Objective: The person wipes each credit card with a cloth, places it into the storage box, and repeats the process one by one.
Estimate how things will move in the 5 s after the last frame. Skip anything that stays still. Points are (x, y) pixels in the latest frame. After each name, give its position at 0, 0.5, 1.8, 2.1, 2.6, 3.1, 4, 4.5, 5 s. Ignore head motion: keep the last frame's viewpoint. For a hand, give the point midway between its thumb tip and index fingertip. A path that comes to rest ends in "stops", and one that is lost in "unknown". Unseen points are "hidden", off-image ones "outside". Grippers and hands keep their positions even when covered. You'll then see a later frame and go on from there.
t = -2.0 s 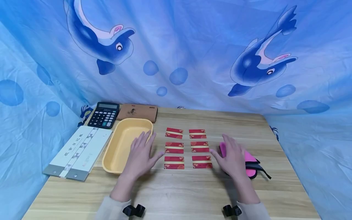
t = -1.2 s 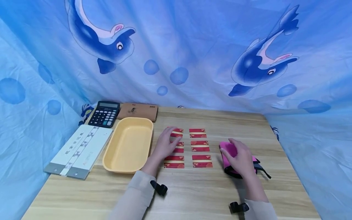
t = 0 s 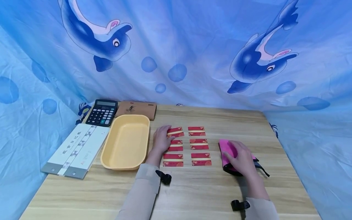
pink cloth with black trim: (234, 156) (234, 156) (228, 148) (218, 144) (199, 138) (199, 137) (201, 137) (204, 139) (204, 140)
red credit card with gold stripe: (175, 132) (175, 132) (185, 130) (187, 131) (190, 133) (188, 133) (184, 130) (176, 134) (171, 132)
left hand: (170, 131) (171, 131) (176, 130) (177, 130) (185, 132) (183, 133) (176, 130) (167, 135) (173, 134)
right hand: (225, 148) (224, 150) (225, 144) (215, 137) (196, 133) (195, 132) (197, 133) (200, 134) (199, 135)

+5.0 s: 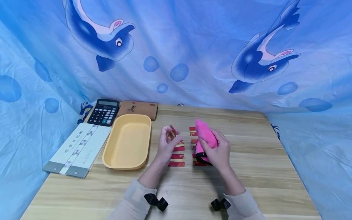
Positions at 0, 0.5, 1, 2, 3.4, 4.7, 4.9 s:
pink cloth with black trim: (206, 139) (206, 139) (203, 138) (197, 136) (210, 135) (226, 138) (226, 138)
red credit card with gold stripe: (173, 131) (180, 134) (186, 128) (186, 128) (183, 129) (146, 116) (141, 115)
left hand: (175, 133) (175, 129) (180, 131) (177, 129) (169, 126) (131, 116) (127, 116)
right hand: (201, 134) (202, 134) (199, 135) (195, 132) (207, 130) (224, 134) (225, 135)

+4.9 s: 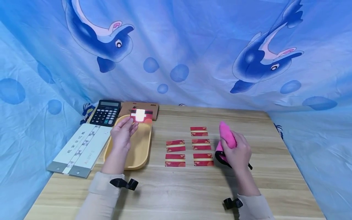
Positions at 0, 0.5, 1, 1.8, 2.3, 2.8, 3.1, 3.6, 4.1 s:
pink cloth with black trim: (227, 139) (227, 141) (227, 141) (227, 141) (227, 142) (229, 142) (231, 143) (235, 144) (237, 144)
red credit card with gold stripe: (141, 116) (137, 121) (137, 124) (136, 129) stops
left hand: (128, 118) (123, 122) (124, 125) (127, 130) (127, 128) (132, 124) (147, 118) (172, 123) (191, 132)
right hand: (225, 136) (225, 137) (225, 138) (225, 138) (225, 138) (227, 139) (229, 139) (233, 141) (236, 141)

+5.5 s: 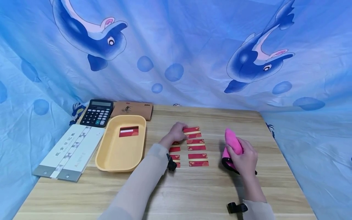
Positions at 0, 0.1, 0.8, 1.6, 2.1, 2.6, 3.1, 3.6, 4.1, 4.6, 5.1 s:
pink cloth with black trim: (233, 146) (232, 146) (230, 145) (227, 144) (220, 142) (202, 136) (184, 136) (183, 136) (206, 136) (208, 137) (209, 137)
red credit card with gold stripe: (193, 133) (193, 132) (193, 124) (189, 124) (179, 125) (184, 127) (189, 126) (190, 126) (182, 129) (170, 129) (167, 128)
left hand: (186, 133) (186, 133) (184, 125) (177, 120) (166, 124) (171, 127) (177, 129) (177, 130) (169, 128) (166, 133) (164, 125)
right hand: (231, 143) (230, 143) (229, 142) (225, 141) (218, 137) (199, 131) (182, 133) (181, 134) (202, 130) (207, 132) (207, 132)

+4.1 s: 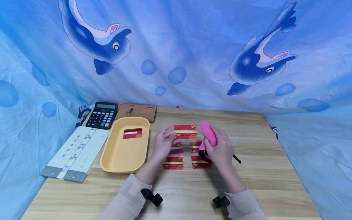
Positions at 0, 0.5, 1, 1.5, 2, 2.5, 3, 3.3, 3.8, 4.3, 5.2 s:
pink cloth with black trim: (208, 138) (211, 139) (212, 139) (211, 139) (200, 138) (187, 140) (185, 141) (195, 138) (208, 138) (214, 140) (216, 141)
red credit card with gold stripe: (185, 131) (174, 132) (171, 130) (177, 130) (189, 133) (194, 131) (196, 132) (189, 131) (181, 128) (163, 123) (134, 126)
left hand: (172, 130) (169, 135) (168, 127) (172, 131) (180, 133) (181, 135) (183, 136) (181, 133) (168, 129) (150, 124) (121, 126)
right hand: (205, 132) (209, 134) (210, 134) (208, 135) (196, 134) (185, 136) (183, 140) (192, 135) (206, 133) (212, 135) (215, 137)

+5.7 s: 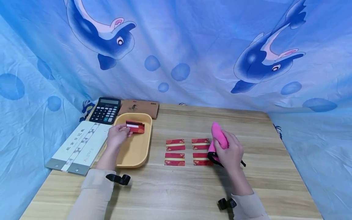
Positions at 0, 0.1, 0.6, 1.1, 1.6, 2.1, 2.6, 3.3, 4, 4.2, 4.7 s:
pink cloth with black trim: (218, 139) (219, 140) (218, 141) (218, 140) (222, 140) (224, 142) (223, 143) (224, 143) (221, 144) (220, 145) (203, 146)
red credit card with gold stripe: (175, 145) (175, 145) (175, 145) (175, 145) (175, 145) (175, 145) (175, 145) (176, 145) (174, 143) (175, 141) (185, 139)
left hand: (124, 127) (124, 128) (123, 125) (124, 122) (143, 118) (173, 132) (174, 141) (169, 144) (165, 139) (166, 139) (176, 136)
right hand: (217, 135) (217, 135) (216, 136) (216, 136) (219, 136) (222, 137) (221, 139) (221, 139) (218, 141) (216, 141) (199, 143)

